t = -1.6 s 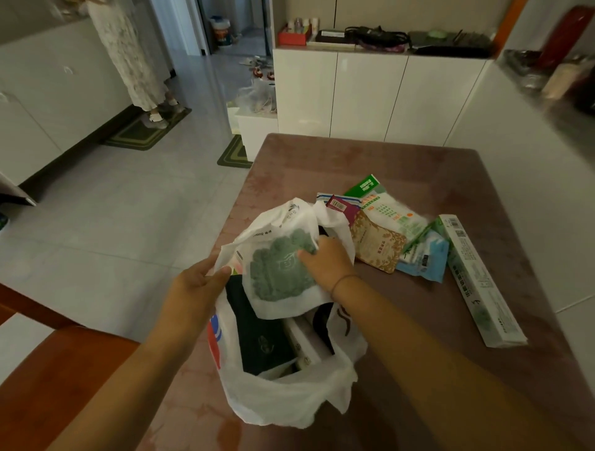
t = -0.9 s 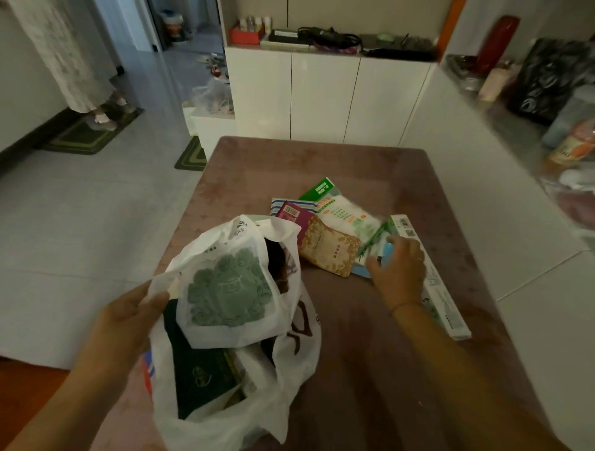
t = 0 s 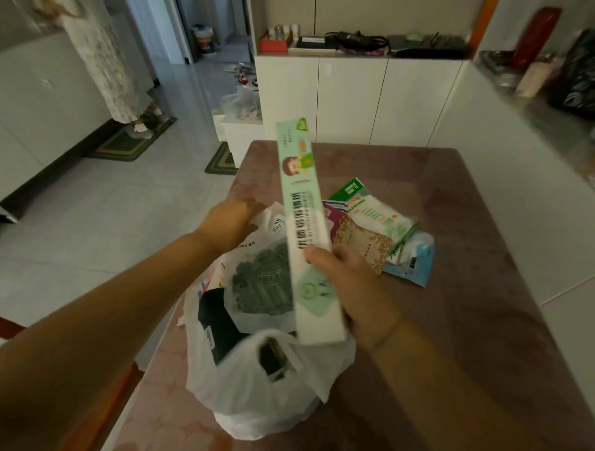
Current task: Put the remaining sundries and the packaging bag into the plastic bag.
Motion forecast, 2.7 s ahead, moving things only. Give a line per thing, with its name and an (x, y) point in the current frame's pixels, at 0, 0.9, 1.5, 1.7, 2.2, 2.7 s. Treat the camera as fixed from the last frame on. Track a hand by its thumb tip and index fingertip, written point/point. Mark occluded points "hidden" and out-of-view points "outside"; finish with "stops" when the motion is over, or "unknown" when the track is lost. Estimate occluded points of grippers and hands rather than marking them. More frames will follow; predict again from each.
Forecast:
white plastic shopping bag: (265, 339) (263, 316) (272, 306) (282, 295) (283, 286) (279, 306)
long green and white box: (309, 232) (275, 326) (277, 308) stops
magenta and tan packet: (358, 240) (358, 240) (350, 236) (346, 237) (341, 264) (411, 240)
left hand: (258, 225)/(264, 205) (250, 176)/(240, 199) (257, 235)/(217, 202) (268, 297)/(212, 255) (261, 299)/(233, 307) (216, 293)/(219, 317)
right hand: (296, 253)/(300, 252) (266, 363)/(294, 333) (361, 227)/(360, 232) (341, 240)/(358, 217) (334, 248)/(344, 241) (412, 214)/(424, 213)

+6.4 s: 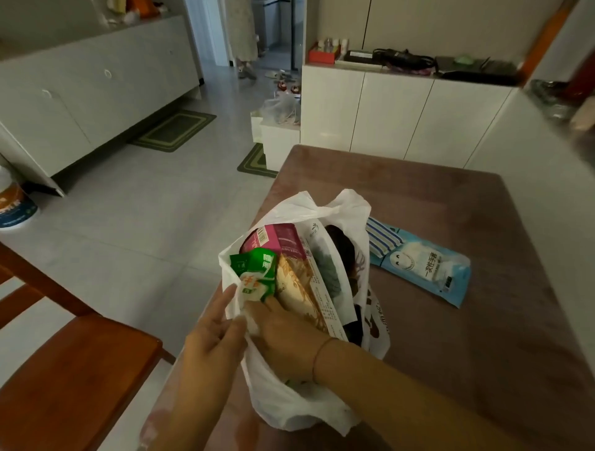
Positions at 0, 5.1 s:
white plastic shopping bag: (302, 312) (376, 308)
green and white packet: (256, 284) (267, 293)
left hand: (240, 320)/(245, 286) (406, 323)/(394, 316)
right hand: (249, 332)/(245, 298) (445, 275)/(448, 272)

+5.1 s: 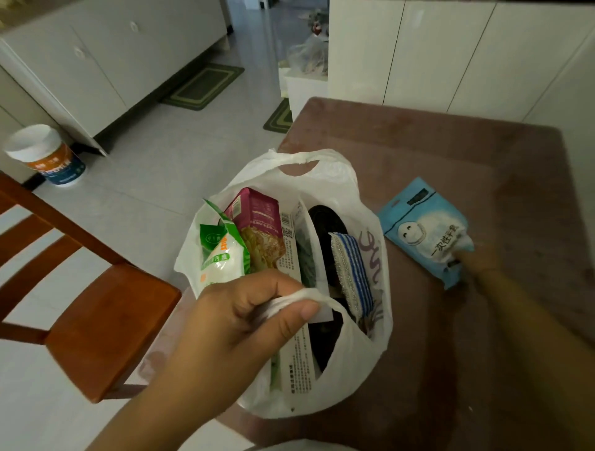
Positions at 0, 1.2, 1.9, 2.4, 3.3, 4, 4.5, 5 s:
white plastic shopping bag: (293, 284) (268, 309) (263, 320) (279, 302) (410, 274) (403, 270) (404, 266) (405, 259)
light blue glove packet: (428, 231) (298, 237) (317, 241) (407, 224) stops
left hand: (317, 304)/(320, 294) (276, 362)/(301, 339) (273, 348)/(299, 332) (298, 178)/(292, 144) (352, 144)/(365, 164) (355, 133)/(369, 142) (377, 241)/(386, 228) (276, 166)/(297, 186)
right hand: (454, 248)/(461, 244) (311, 312)/(333, 316) (279, 279)/(289, 256) (265, 446)/(343, 312) (549, 202)/(577, 179) (560, 166)/(534, 173) (449, 243)/(441, 240) outside/(576, 199)

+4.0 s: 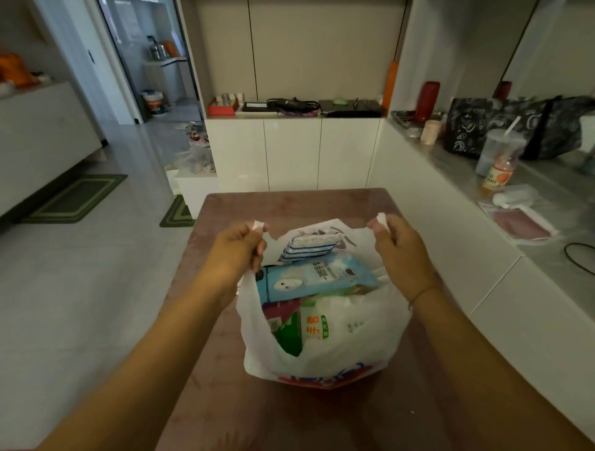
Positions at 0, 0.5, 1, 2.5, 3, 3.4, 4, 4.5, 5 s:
white plastic shopping bag: (323, 312) (324, 310) (320, 301) (310, 303) (323, 311) (333, 315) (331, 315) (329, 314) (322, 314)
small colorful salt packet: (238, 281) (238, 281) (238, 281) (222, 280) (299, 193) (336, 273) (339, 274) (321, 279) (321, 279)
left hand: (260, 224)/(271, 227) (298, 295)/(301, 284) (201, 260)/(223, 272) (223, 276)/(215, 279) (279, 165)/(277, 196) (321, 261)/(306, 271) (352, 293)/(344, 266) (282, 310)/(276, 306) (264, 235)/(264, 241)
right hand: (376, 219)/(368, 225) (344, 280)/(341, 280) (406, 228)/(389, 235) (410, 252)/(389, 257) (414, 234)/(407, 249) (414, 227)/(412, 240) (406, 234)/(398, 245) (405, 242)/(395, 253) (389, 237)/(381, 237)

